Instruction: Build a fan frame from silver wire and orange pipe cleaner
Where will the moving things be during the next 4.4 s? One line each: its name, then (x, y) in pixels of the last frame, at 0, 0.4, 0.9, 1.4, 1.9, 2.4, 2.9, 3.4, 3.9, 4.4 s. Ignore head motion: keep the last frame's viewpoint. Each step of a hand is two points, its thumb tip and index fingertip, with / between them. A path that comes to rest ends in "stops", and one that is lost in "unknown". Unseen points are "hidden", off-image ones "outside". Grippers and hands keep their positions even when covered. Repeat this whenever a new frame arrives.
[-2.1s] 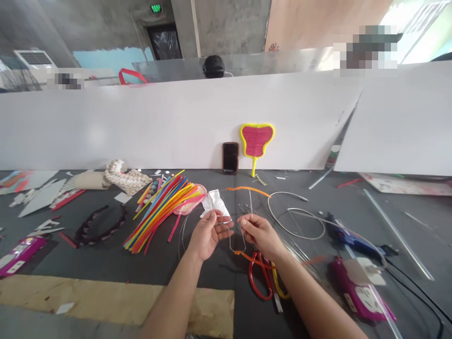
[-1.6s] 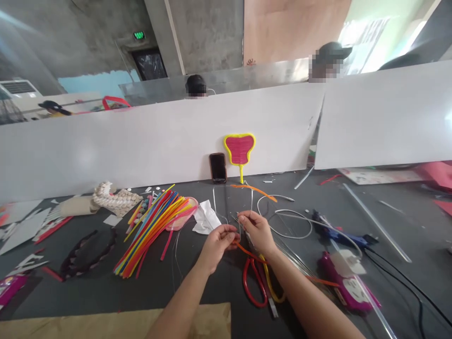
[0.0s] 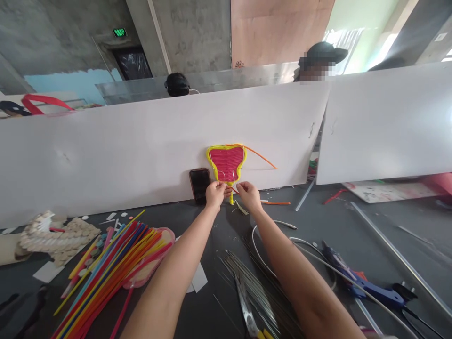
silver wire fan frame with orange pipe cleaners: (227, 166) (229, 166) (228, 165) (228, 166) (233, 168) (226, 172) (227, 170) (227, 167) (228, 170) (220, 195)
left hand: (227, 182)/(226, 184) (227, 182)/(227, 183) (227, 182)/(227, 183) (227, 184)/(225, 185) (224, 182)/(221, 182) (223, 176)/(221, 179) (223, 174)/(221, 177) (224, 174)/(222, 177) (226, 176)/(224, 179) (231, 208)/(230, 204)
right hand: (237, 184)/(236, 188) (235, 189)/(233, 192) (235, 184)/(233, 187) (234, 185)/(232, 190) (237, 186)/(236, 191) (231, 191)/(231, 195) (236, 184)/(233, 187) (241, 170)/(239, 172) (243, 171)/(242, 175) (240, 196)/(239, 201)

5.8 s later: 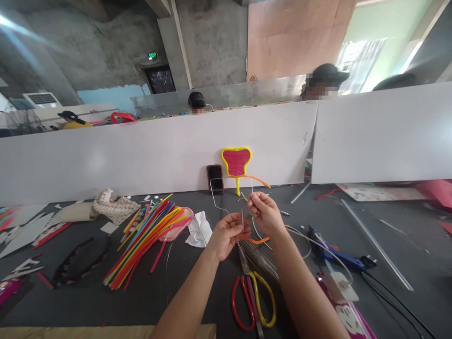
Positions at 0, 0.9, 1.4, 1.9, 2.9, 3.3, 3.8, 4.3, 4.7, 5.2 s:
silver wire fan frame with orange pipe cleaners: (233, 201) (232, 203) (230, 206) (230, 209) (210, 242) (236, 271) (240, 265) (241, 267) (235, 292) (237, 296)
left hand: (245, 226)/(242, 216) (233, 228)/(234, 225) (229, 226)/(233, 227) (237, 234)/(235, 227) (213, 276)/(213, 265) (238, 320)/(237, 304) (235, 300)/(245, 304) (235, 299)/(242, 290) (218, 250)/(222, 252) (226, 253)/(226, 260)
right hand: (253, 195)/(252, 198) (248, 199)/(248, 200) (248, 198)/(245, 200) (249, 198)/(245, 199) (269, 260)/(262, 247) (239, 237)/(232, 232) (245, 231)/(238, 230) (245, 232)/(238, 233) (237, 249)/(229, 249) (241, 253)/(232, 257)

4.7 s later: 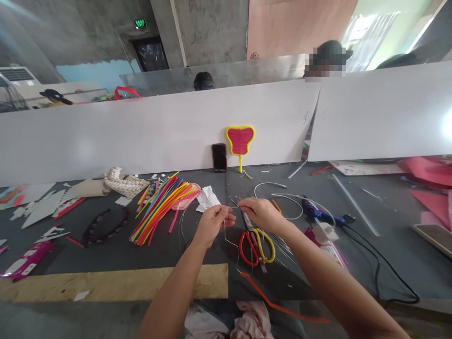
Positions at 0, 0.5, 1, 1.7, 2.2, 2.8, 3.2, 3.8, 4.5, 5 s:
silver wire fan frame with orange pipe cleaners: (243, 235) (244, 238) (246, 236) (249, 233) (247, 213) (234, 199) (229, 191) (236, 192) (238, 196) (233, 198)
left hand: (228, 206)/(231, 210) (235, 209)/(235, 215) (232, 206)/(236, 210) (234, 205)/(234, 211) (243, 222)/(245, 220) (242, 219)/(243, 219) (237, 206)/(237, 207) (240, 207)/(242, 209) (238, 209)/(239, 207) (240, 209)/(239, 211)
right hand: (243, 206)/(237, 208) (247, 210)/(239, 213) (245, 207)/(240, 210) (248, 206)/(243, 209) (250, 192)/(243, 192) (254, 183)/(251, 173) (240, 210)/(237, 208) (240, 211)/(242, 219) (240, 217)/(242, 224) (239, 219)/(240, 226)

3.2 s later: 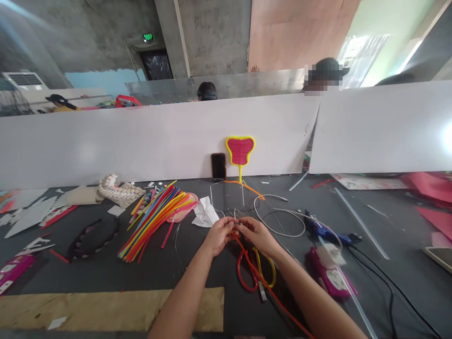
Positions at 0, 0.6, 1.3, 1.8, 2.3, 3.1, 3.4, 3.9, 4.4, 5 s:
silver wire fan frame with orange pipe cleaners: (228, 204) (236, 206) (237, 210) (233, 213) (231, 213) (238, 217) stops
left hand: (236, 222)/(237, 222) (240, 223)/(241, 224) (237, 225)/(238, 222) (240, 225)/(238, 227) (238, 224)/(236, 227) (245, 230)/(242, 232) (245, 230)/(242, 232) (246, 230)/(243, 232) (246, 231)/(245, 231) (244, 228)/(242, 230)
right hand: (239, 226)/(236, 223) (240, 227)/(241, 236) (239, 234)/(242, 242) (238, 236)/(239, 244) (246, 222)/(243, 219) (255, 216)/(253, 213) (256, 216)/(252, 213) (257, 214)/(254, 210) (255, 216)/(254, 215) (253, 218)/(250, 215)

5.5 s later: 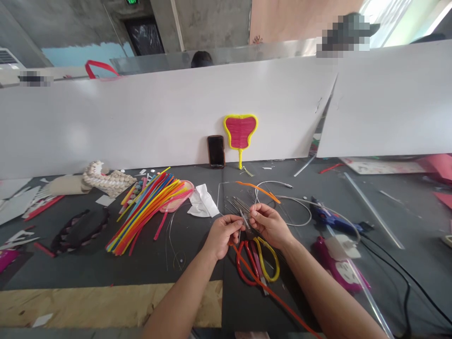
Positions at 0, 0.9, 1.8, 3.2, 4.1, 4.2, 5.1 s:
silver wire fan frame with orange pipe cleaners: (237, 208) (237, 207) (236, 207) (239, 132) stops
left hand: (243, 221)/(242, 221) (245, 221)/(243, 222) (245, 221)/(243, 222) (225, 129)/(222, 126) stops
right hand: (252, 212)/(252, 211) (252, 211)/(253, 209) (254, 210)/(252, 208) (249, 130)/(249, 131) (252, 129)/(252, 130) stops

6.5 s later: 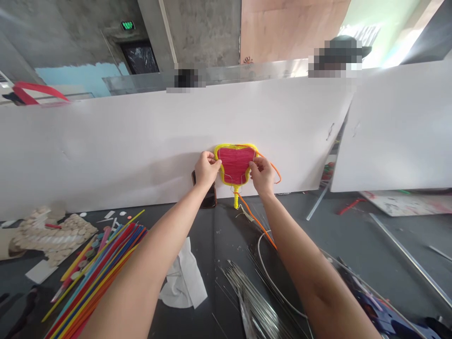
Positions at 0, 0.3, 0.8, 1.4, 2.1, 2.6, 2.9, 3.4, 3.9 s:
silver wire fan frame with orange pipe cleaners: (237, 168) (236, 167) (221, 197) outside (232, 332) (233, 333) (226, 327) (225, 325) outside
left hand: (219, 161)/(215, 157) (220, 163)/(213, 159) (218, 223)/(224, 213) outside outside outside outside outside outside
right hand: (252, 163)/(251, 161) (252, 162)/(252, 165) (249, 187)/(252, 190) outside outside outside outside outside outside/(279, 318)

